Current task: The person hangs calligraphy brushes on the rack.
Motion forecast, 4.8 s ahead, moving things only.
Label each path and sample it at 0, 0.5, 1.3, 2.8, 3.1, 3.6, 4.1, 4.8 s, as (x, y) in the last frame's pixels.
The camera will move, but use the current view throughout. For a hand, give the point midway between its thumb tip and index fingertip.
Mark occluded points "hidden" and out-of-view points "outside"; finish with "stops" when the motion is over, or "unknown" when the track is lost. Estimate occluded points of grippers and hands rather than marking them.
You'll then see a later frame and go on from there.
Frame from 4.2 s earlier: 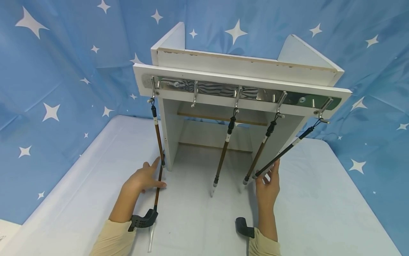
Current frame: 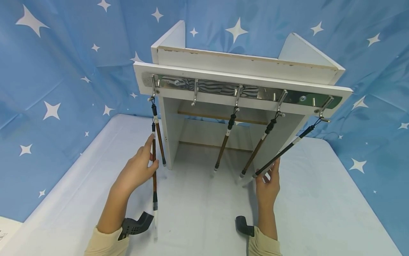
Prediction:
brown calligraphy brush with black ends: (155, 176) (156, 172) (158, 169) (161, 164) (166, 165) (183, 155) (185, 157) (184, 160)
left hand: (158, 148) (157, 144) (158, 144) (162, 151) (169, 151) (185, 142) (189, 145) (189, 147)

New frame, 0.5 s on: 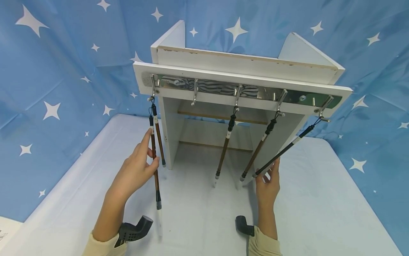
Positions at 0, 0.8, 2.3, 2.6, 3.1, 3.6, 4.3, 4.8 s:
brown calligraphy brush with black ends: (156, 171) (158, 169) (161, 164) (166, 165) (182, 155) (185, 156) (184, 160) (183, 161)
left hand: (157, 144) (158, 144) (161, 151) (169, 151) (185, 142) (189, 144) stops

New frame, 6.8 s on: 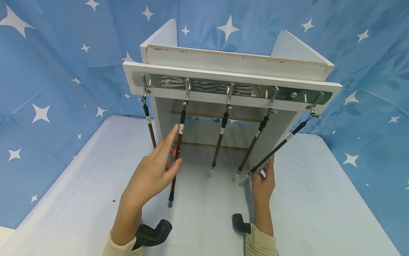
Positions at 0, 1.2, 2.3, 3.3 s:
brown calligraphy brush with black ends: (176, 161) (183, 146) stops
left hand: (182, 145) (187, 142) (189, 139) (180, 143)

